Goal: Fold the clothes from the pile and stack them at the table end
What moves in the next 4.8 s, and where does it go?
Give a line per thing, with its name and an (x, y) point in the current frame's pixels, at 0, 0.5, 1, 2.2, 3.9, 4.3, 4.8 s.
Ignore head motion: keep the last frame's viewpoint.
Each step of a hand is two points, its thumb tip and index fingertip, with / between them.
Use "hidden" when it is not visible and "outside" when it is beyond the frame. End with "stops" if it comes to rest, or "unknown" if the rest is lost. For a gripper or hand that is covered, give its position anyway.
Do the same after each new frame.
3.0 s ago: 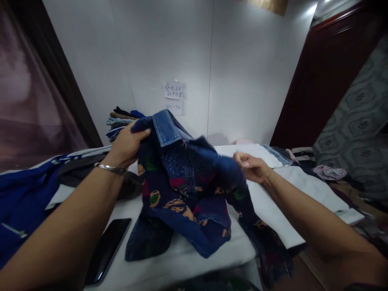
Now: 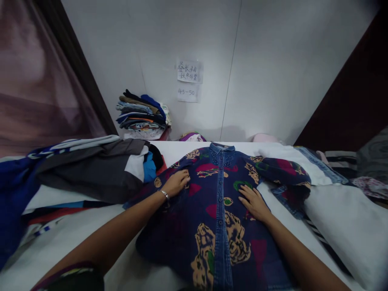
navy patterned denim shirt: (218, 206) (219, 206) (219, 206) (219, 216) (221, 222) (219, 214) (219, 214)
left hand: (187, 177)/(189, 174) (170, 154)/(168, 155) (187, 174)/(184, 174) (160, 213)/(156, 210) (141, 246)/(139, 229) (170, 258)/(175, 231) (172, 254)/(176, 231)
right hand: (239, 197)/(236, 190) (240, 198)/(237, 191) (239, 198)/(237, 191) (309, 255)/(309, 254) (322, 288)/(311, 263) (300, 277)/(292, 250) (301, 195)/(307, 188)

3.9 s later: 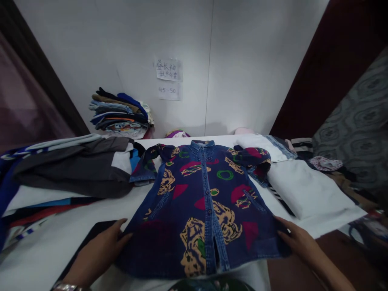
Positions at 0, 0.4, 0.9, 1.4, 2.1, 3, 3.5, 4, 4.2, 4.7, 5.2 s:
navy patterned denim shirt: (205, 198) (203, 194) (204, 194) (198, 196) (200, 197) (190, 198) (188, 198) (189, 198) (189, 197) stops
left hand: (136, 226)/(131, 216) (163, 233)/(166, 214) (165, 231)/(167, 214) (197, 199)/(201, 198) (231, 210)/(220, 201) (164, 115)/(165, 116) (160, 126)/(160, 128) (208, 225)/(209, 218) (211, 221)/(212, 215) (215, 218)/(215, 219) (216, 206)/(211, 189)
right hand: (276, 227)/(271, 215) (263, 224)/(259, 209) (264, 169)/(268, 164) (212, 203)/(205, 202) (265, 209)/(265, 202) (199, 232)/(195, 210) (212, 205)/(210, 190) (222, 186)/(220, 180) (220, 187)/(220, 180) (215, 190)/(212, 176) (215, 158)/(217, 151)

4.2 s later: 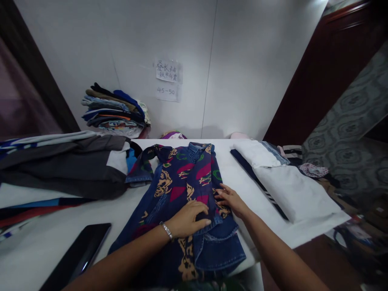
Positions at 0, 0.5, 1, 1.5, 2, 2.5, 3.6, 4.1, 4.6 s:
navy patterned denim shirt: (188, 200) (187, 200) (186, 198) (186, 192) (186, 195) (186, 198) (186, 195) stops
left hand: (210, 225)/(211, 219) (214, 221)/(214, 223) (214, 210)/(209, 192) (213, 212)/(208, 194) (214, 212)/(209, 194) (198, 176)/(199, 174) (194, 167)/(194, 170) stops
right hand: (218, 191)/(218, 183) (213, 193)/(210, 179) (213, 162)/(216, 155) (201, 161)/(206, 156) (204, 160)/(207, 156) (211, 160)/(210, 161) unknown

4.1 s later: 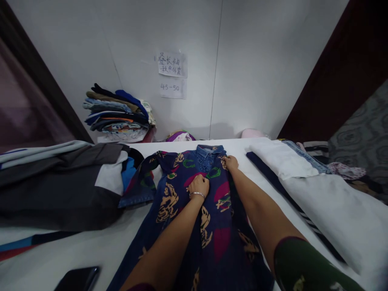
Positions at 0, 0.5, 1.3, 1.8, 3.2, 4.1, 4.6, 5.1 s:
navy patterned denim shirt: (197, 212) (197, 209) (197, 213) (199, 217) (198, 233) (195, 220) (196, 209) (197, 216)
left hand: (204, 179)/(205, 182) (203, 180)/(205, 180) (204, 180)/(205, 180) (205, 177)/(205, 179) outside outside (233, 284)/(237, 279) outside
right hand: (225, 157)/(225, 159) (212, 162)/(216, 157) (211, 190)/(215, 177) (213, 197)/(215, 183) (236, 212)/(229, 204) (225, 163)/(229, 157) (219, 156)/(219, 152) (220, 160)/(221, 154)

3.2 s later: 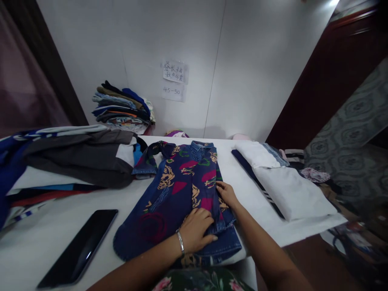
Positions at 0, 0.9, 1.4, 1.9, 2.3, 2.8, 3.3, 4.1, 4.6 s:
navy patterned denim shirt: (188, 196) (186, 191) (187, 187) (187, 190) stops
left hand: (217, 240)/(215, 226) (210, 231)/(210, 231) (210, 234)/(213, 232) (214, 233)/(215, 233) (216, 232)/(214, 231) (216, 232)/(215, 231) (216, 233)/(214, 231) (216, 234)/(215, 233) (211, 224)/(211, 225)
right hand: (217, 187)/(213, 182) (213, 154)/(216, 151) (208, 150)/(209, 147) (209, 153)/(210, 149) (209, 153)/(205, 152) (201, 161)/(200, 162) (209, 154)/(209, 150) (202, 161)/(206, 156) (199, 177)/(204, 170)

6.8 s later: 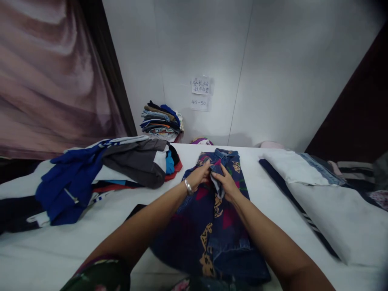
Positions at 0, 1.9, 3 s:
navy patterned denim shirt: (211, 212) (221, 211) (221, 197)
right hand: (213, 172)/(215, 163) (209, 204)/(212, 205) (221, 159)/(222, 161)

